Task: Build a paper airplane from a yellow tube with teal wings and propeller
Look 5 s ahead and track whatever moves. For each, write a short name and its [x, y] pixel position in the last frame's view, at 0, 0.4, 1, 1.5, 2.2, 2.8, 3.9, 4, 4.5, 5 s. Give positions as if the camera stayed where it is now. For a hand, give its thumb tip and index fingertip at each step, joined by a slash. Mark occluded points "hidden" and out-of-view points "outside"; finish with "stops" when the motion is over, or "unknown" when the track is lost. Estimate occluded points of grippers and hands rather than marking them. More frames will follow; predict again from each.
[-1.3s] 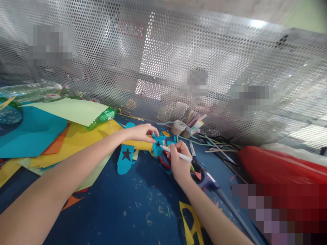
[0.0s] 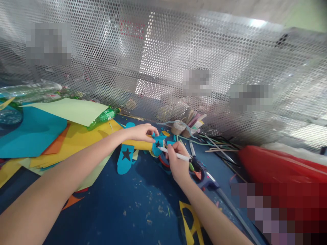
right hand: [169, 144]/[173, 154] [169, 144]/[173, 154] [175, 143]/[178, 152] stops

